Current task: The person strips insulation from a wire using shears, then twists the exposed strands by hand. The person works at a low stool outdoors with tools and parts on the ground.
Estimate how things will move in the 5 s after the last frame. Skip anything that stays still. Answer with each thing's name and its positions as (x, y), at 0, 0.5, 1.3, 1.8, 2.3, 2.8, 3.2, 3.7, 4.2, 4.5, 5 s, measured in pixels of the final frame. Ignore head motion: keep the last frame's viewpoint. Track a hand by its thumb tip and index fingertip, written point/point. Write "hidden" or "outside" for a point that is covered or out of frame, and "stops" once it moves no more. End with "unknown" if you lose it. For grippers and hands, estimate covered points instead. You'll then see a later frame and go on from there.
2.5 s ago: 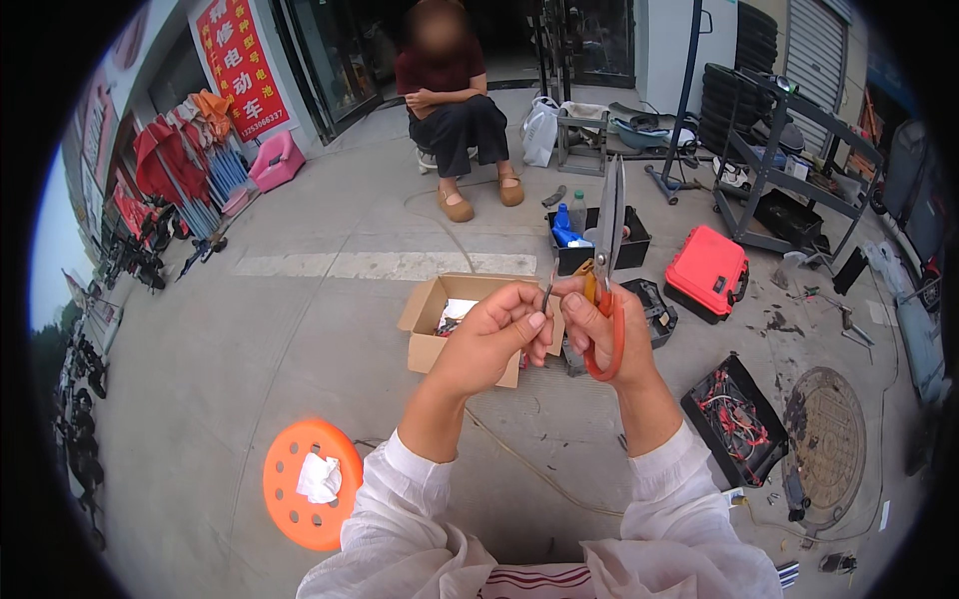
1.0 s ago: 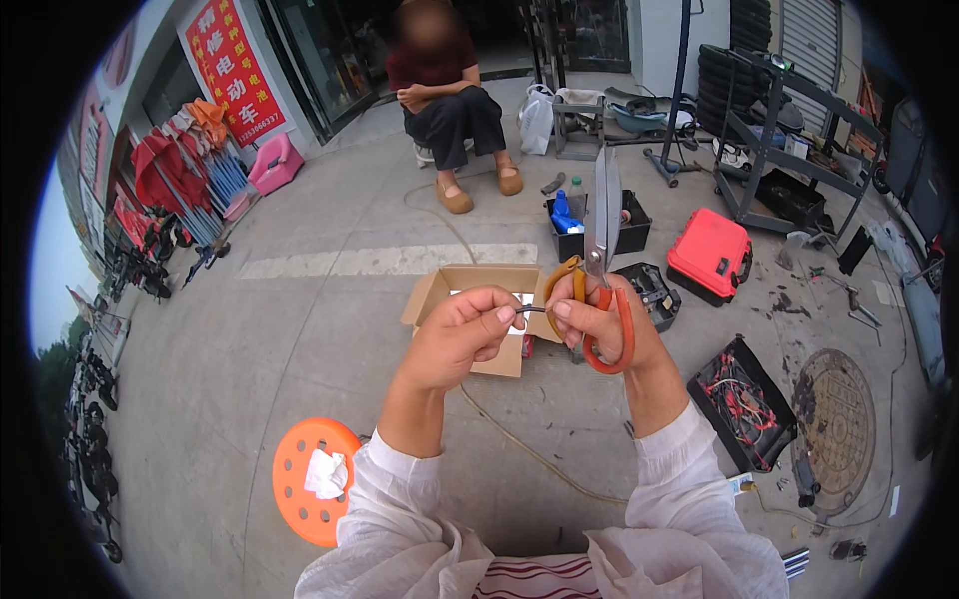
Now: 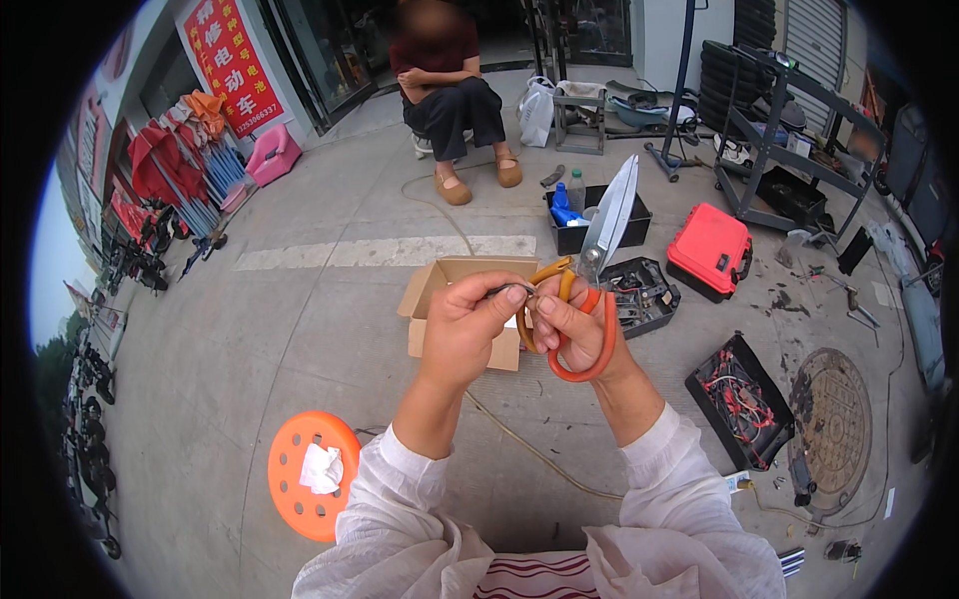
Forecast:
shears with red and yellow handles: (590, 265) (591, 263) (579, 260) (571, 275) (563, 294) (558, 302) (601, 270) (562, 268) (529, 289) stops
short black wire: (521, 286) (524, 280) (516, 270) (519, 273) (523, 283) (506, 286) (529, 281) (496, 267) (486, 272) stops
left hand: (516, 291)/(522, 285) (502, 276)/(519, 276) (495, 262)/(511, 256) (513, 275)/(518, 264) (513, 282)/(517, 279) (508, 282)/(520, 281) (505, 279)/(525, 287) (479, 263)/(490, 261) (474, 266)/(480, 262) stops
right hand: (542, 298)/(541, 308) (547, 291)/(542, 297) (538, 285)/(537, 292) (531, 303)/(537, 303) (546, 308)/(559, 292) (556, 307)/(564, 289) (540, 292)/(543, 296) (533, 302)/(565, 278) (514, 329)/(565, 290) (517, 332)/(563, 282) (508, 332)/(562, 289)

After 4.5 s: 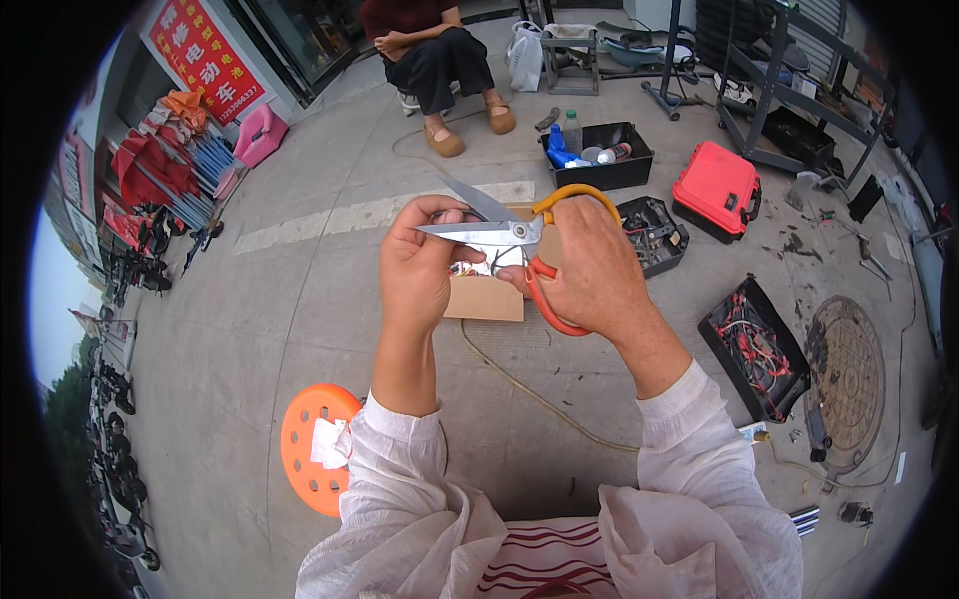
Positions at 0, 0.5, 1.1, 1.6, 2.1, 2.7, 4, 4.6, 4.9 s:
right hand: (511, 280)/(558, 222) (501, 282)/(557, 230) (496, 282)/(560, 238) (498, 290)/(557, 244) (493, 283)/(559, 249) (493, 284)/(561, 252) (490, 292)/(557, 267) (494, 289)/(557, 244) (494, 290)/(557, 244)

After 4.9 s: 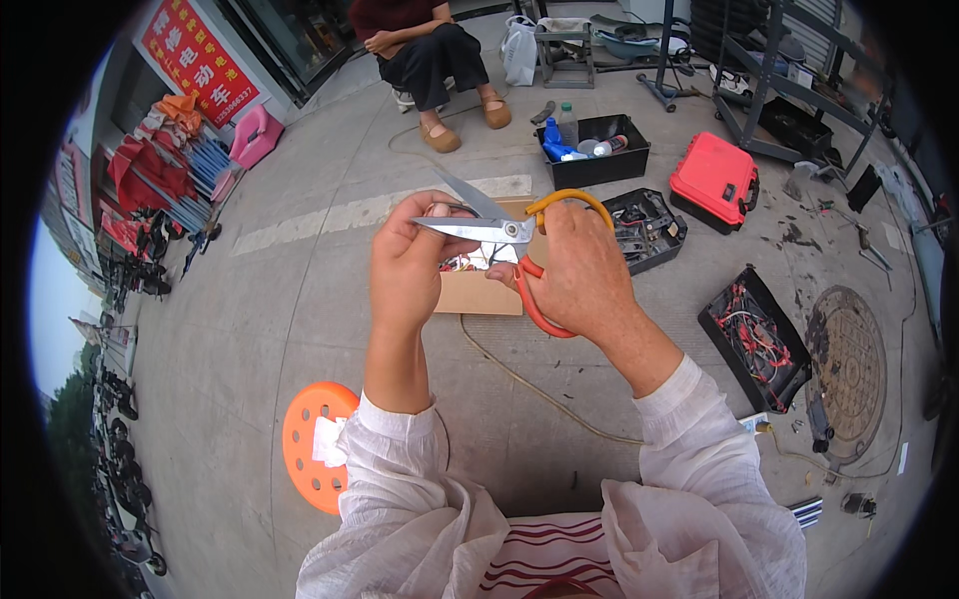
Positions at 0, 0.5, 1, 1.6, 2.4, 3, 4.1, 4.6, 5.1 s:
right hand: (490, 283)/(553, 236) (490, 284)/(554, 246) (487, 287)/(547, 245) (486, 286)/(553, 254) (490, 287)/(553, 254) (489, 288)/(555, 249) (485, 296)/(552, 263) stops

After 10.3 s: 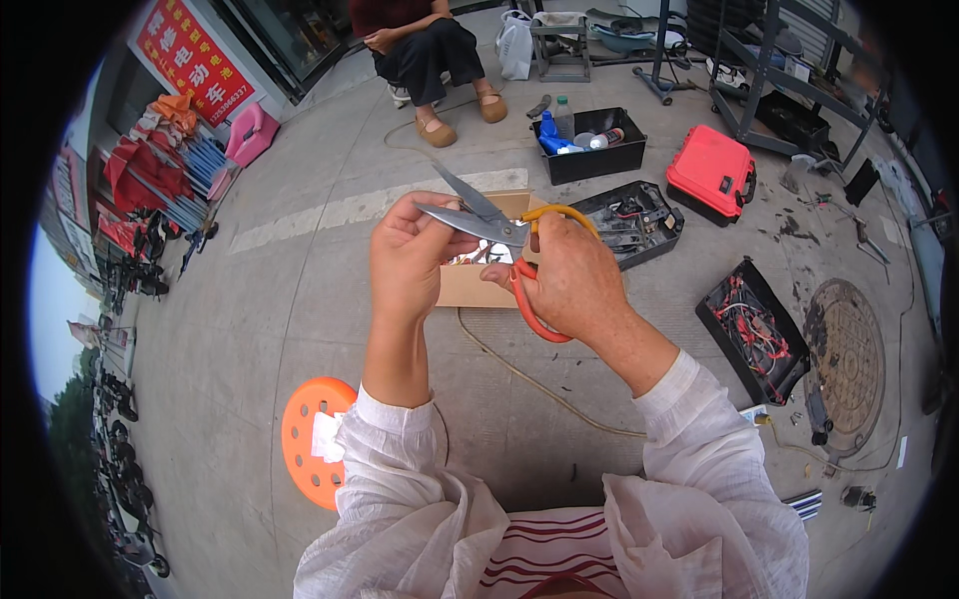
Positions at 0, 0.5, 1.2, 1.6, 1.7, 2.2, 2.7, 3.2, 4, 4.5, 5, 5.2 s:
left hand: (450, 207)/(452, 202) (457, 209)/(459, 202) (458, 210)/(462, 202) (453, 208)/(459, 202) (452, 208)/(459, 202) (445, 207)/(454, 200) (461, 206)/(468, 199) stops

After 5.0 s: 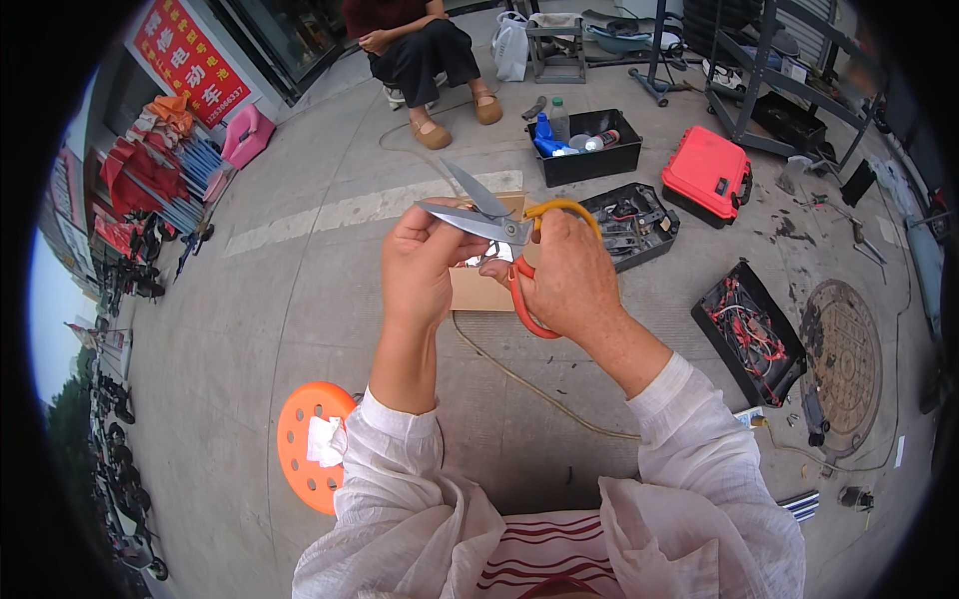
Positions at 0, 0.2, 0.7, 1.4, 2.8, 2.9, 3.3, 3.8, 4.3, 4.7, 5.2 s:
shears with red and yellow handles: (512, 231) (510, 230) (512, 232) (508, 234) (507, 232) (507, 232) (506, 234) (519, 231) (600, 362) (605, 379) (605, 379)
short black wire: (474, 210) (471, 208) (473, 213) (472, 212) (471, 213) (471, 212) (471, 215) (480, 229) (473, 226) (493, 229) (506, 233)
left hand: (457, 214)/(462, 204) (453, 209)/(462, 205) (456, 214)/(465, 208) (457, 210)/(464, 209) (456, 215)/(463, 210) (456, 216)/(463, 211) (456, 216)/(464, 211) (456, 210)/(464, 207) (439, 206)/(447, 204) (479, 228)/(483, 220) (500, 235)/(498, 208)
right hand: (484, 276)/(547, 242) (481, 279)/(547, 247) (482, 279)/(548, 247) (482, 282)/(546, 256) (479, 279)/(545, 246) (480, 280)/(545, 246) (478, 282)/(544, 255) (491, 264)/(543, 248) (596, 370)/(605, 355) (521, 227)/(506, 230) (515, 244)/(510, 244)

